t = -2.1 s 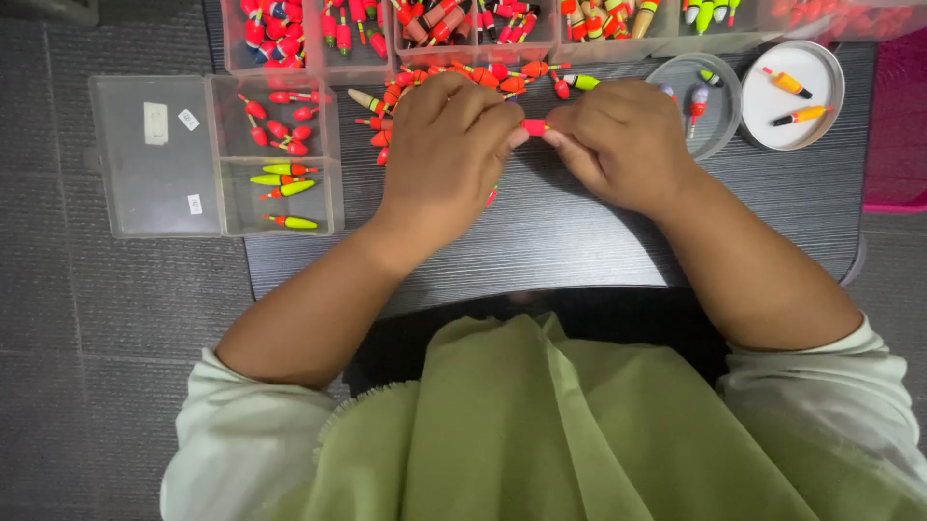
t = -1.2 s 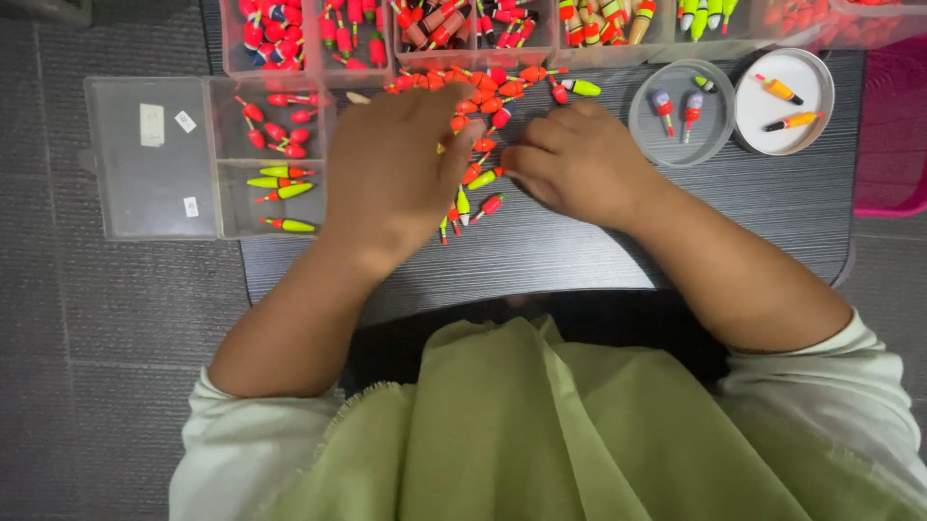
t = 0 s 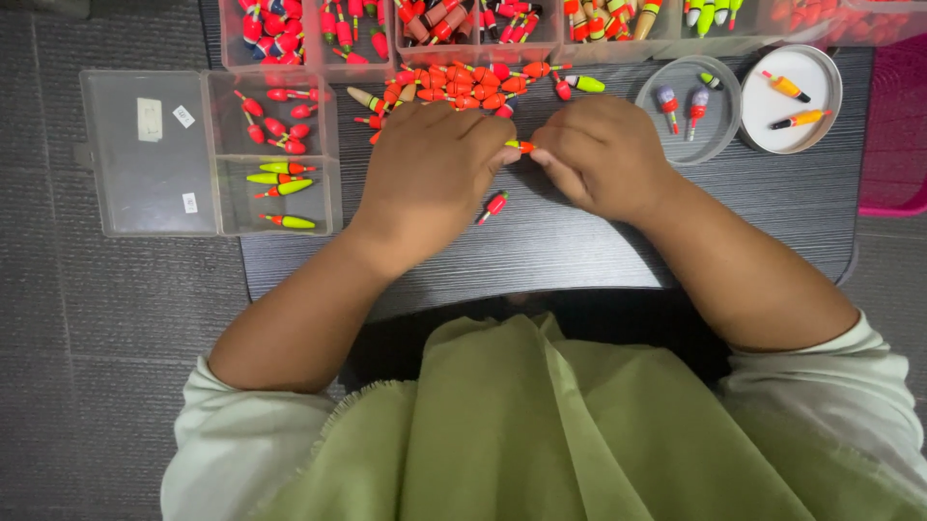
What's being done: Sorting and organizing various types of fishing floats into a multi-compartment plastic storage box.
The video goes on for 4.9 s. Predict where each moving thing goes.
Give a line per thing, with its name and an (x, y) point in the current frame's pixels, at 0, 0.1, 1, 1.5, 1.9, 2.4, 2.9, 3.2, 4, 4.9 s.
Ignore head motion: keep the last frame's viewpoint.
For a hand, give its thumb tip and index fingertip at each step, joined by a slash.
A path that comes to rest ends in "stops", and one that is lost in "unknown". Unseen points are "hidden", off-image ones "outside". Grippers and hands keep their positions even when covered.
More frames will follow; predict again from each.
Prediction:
slim yellow and orange float: (519, 146) (519, 146) (525, 134) (523, 134) (524, 134) (283, 171) (316, 207) stops
red float with green end: (495, 205) (495, 205) (495, 205) (495, 205) (495, 205) (495, 205) (514, 158) (518, 157) (522, 146) hidden
left hand: (510, 148)/(492, 156) (515, 153)/(497, 150) (516, 143)/(513, 130) (523, 145)/(513, 130) (516, 146)/(515, 131) (312, 212)/(291, 183) (524, 166)/(521, 157) (522, 166)/(517, 161) (509, 162)/(517, 155) (430, 175)/(402, 177)
right hand: (537, 151)/(537, 146) (538, 151)/(542, 148) (551, 138)/(551, 139) (552, 136)/(548, 136) (551, 133)/(547, 130) (523, 215)/(504, 182) (525, 172)/(523, 147) (529, 166)/(527, 149) (541, 158)/(539, 140) (540, 156)/(537, 118)

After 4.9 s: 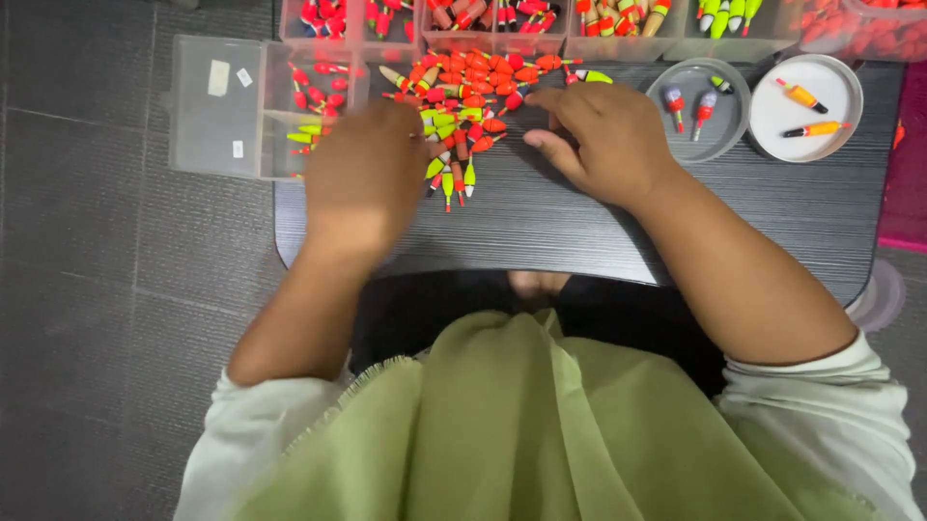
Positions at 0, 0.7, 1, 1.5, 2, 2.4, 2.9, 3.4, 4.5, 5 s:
yellow float with white cap: (435, 168) (487, 126) (532, 117) (528, 122) (527, 121) (527, 124) hidden hidden hidden hidden
yellow float with white cap: (469, 177) (469, 177) (469, 177) (469, 177) (469, 177) (469, 177) (469, 177) (494, 174) (521, 131) (527, 131)
left hand: (435, 145)/(411, 146) (461, 142)/(461, 139) (509, 122)/(509, 116) (499, 113)/(501, 117) (498, 114)/(500, 115) (497, 114)/(501, 118) (441, 166)/(480, 156) (457, 155)/(467, 160) (495, 121)/(494, 131) (494, 122)/(494, 128)
right hand: (530, 134)/(533, 101) (514, 150)/(520, 107) (534, 128)/(535, 106) (528, 132)/(538, 115) (525, 135)/(539, 109) (524, 134)/(539, 113) (812, 22)/(816, 42) (587, 87)/(598, 80) (520, 143)/(539, 128) (531, 140)/(549, 131)

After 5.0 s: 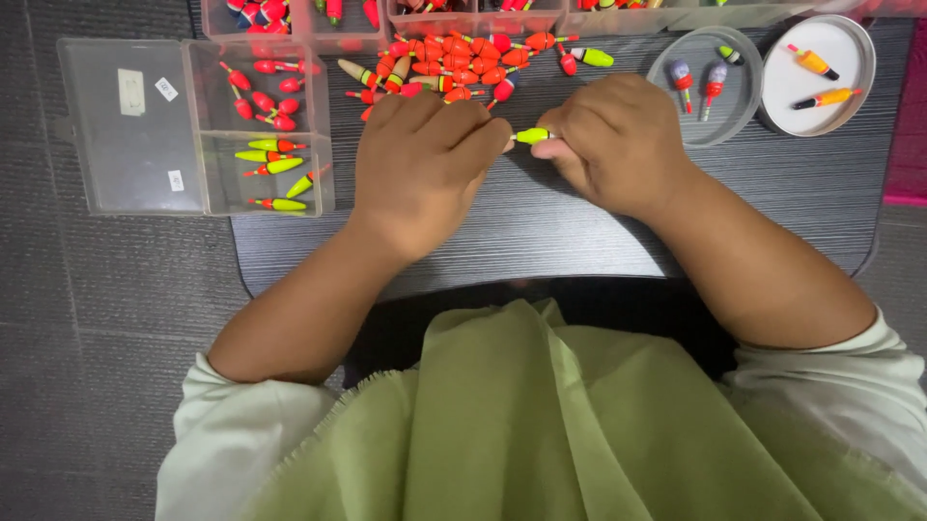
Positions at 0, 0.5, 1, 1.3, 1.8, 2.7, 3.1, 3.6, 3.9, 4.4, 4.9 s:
orange striped oval float: hidden (481, 143) (504, 147) (511, 139) (515, 142) hidden hidden hidden hidden hidden hidden
orange striped oval float: hidden hidden hidden hidden hidden (502, 120) (515, 120) (533, 135) stops
left hand: (492, 126)/(494, 135) (475, 158)/(472, 131) (509, 143)/(497, 134) (519, 151)/(497, 131) (528, 152)/(497, 138) (495, 121)/(498, 101) (507, 121)/(504, 112) (519, 140)/(521, 125) (511, 133)/(511, 139) stops

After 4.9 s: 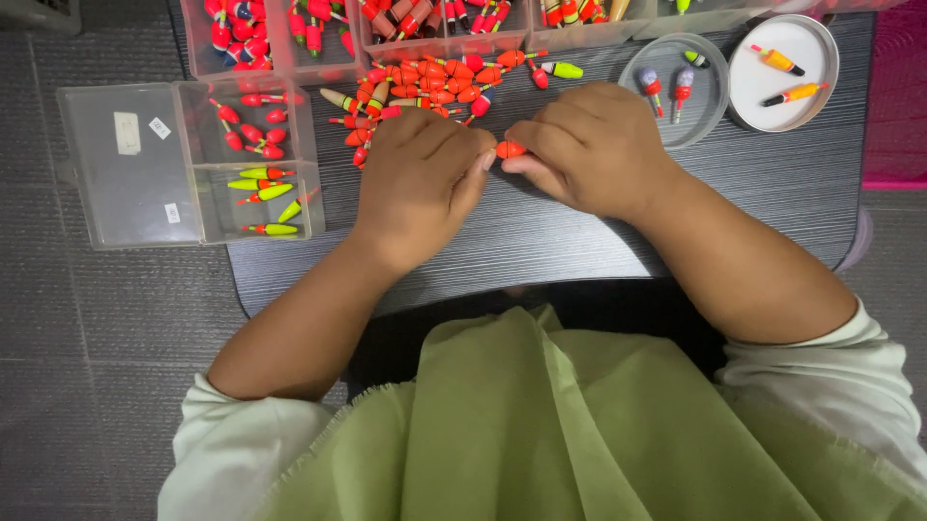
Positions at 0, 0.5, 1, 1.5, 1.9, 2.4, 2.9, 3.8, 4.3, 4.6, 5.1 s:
red and navy float: hidden (441, 143) (442, 147) (486, 161) (491, 154) (494, 152) (494, 149) hidden hidden hidden hidden
red and navy float: (479, 106) (479, 106) (479, 106) (479, 106) (479, 106) (479, 106) (479, 106) (477, 108) (492, 147) stops
left hand: (482, 151)/(485, 155) (454, 142)/(441, 126) (446, 159)/(426, 137) (505, 169)/(477, 153) (498, 162)/(479, 148) (496, 161)/(484, 146) (492, 160)/(487, 136) (235, 77)/(175, 9) (479, 160)/(468, 143) (474, 164)/(470, 158) (469, 152)/(470, 151)
right hand: (500, 165)/(511, 133) (714, 16)/(728, 53) (670, 19)/(699, 45) (501, 158)/(505, 147) (506, 157)/(511, 144) (513, 149)/(515, 142) (514, 149)/(517, 140) (503, 139)/(484, 94) (490, 156)/(496, 132) (494, 165)/(492, 143) (498, 159)/(498, 128)

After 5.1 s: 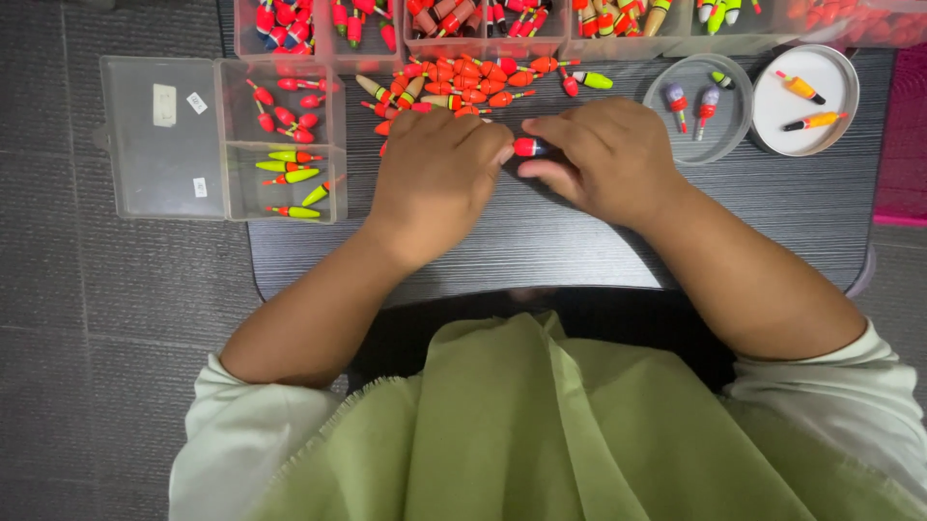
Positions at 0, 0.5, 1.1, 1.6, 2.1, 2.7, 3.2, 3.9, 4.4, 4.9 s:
red and navy float: (529, 148) (527, 148) (527, 146) (528, 149) (483, 103) (296, 30) hidden hidden hidden hidden
red and navy float: hidden hidden hidden hidden hidden hidden (389, 104) (289, 63) hidden hidden
orange striped oval float: (501, 98) (501, 98) (501, 98) (501, 98) (501, 98) (505, 124) (515, 125) (517, 126) (519, 153) (522, 152)
left hand: (501, 150)/(501, 150) (500, 149)/(503, 149) (500, 148)/(495, 154) (499, 148)/(497, 155) (444, 121)/(439, 139) (300, 55)/(283, 6) (362, 96)/(360, 89) (304, 59)/outside (518, 159)/(505, 151) (523, 161)/(514, 149)
right hand: (527, 160)/(529, 129) (528, 161)/(535, 134) (521, 165)/(539, 132) (524, 163)/(542, 140) (528, 160)/(528, 104) (524, 127)/(529, 113) (532, 124)/(543, 116) (536, 123)/(546, 117) (532, 163)/(532, 144) (538, 165)/(535, 146)

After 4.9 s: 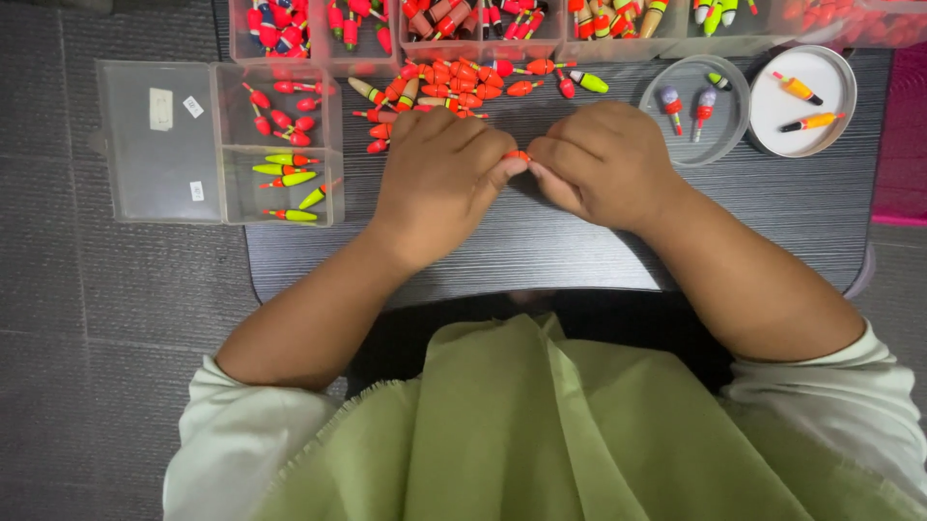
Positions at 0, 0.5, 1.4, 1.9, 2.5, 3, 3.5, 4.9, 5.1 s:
orange striped oval float: (520, 88) (520, 88) (520, 88) (520, 88) (520, 88) (524, 133) (526, 163) (524, 152) (524, 153)
left hand: (518, 166)/(509, 153) (517, 165)/(513, 147) (521, 171)/(517, 149) (520, 167)/(516, 146) (505, 147)/(504, 136) (512, 155)/(505, 130) (515, 159)/(508, 162) (520, 159)/(518, 142) (521, 162)/(518, 139)
right hand: (533, 169)/(530, 150) (538, 167)/(536, 151) (539, 166)/(532, 152) (539, 166)/(537, 151) (722, 33)/(726, 24) (530, 137)/(530, 120) (530, 162)/(527, 150) (543, 161)/(534, 148) (541, 160)/(536, 149)

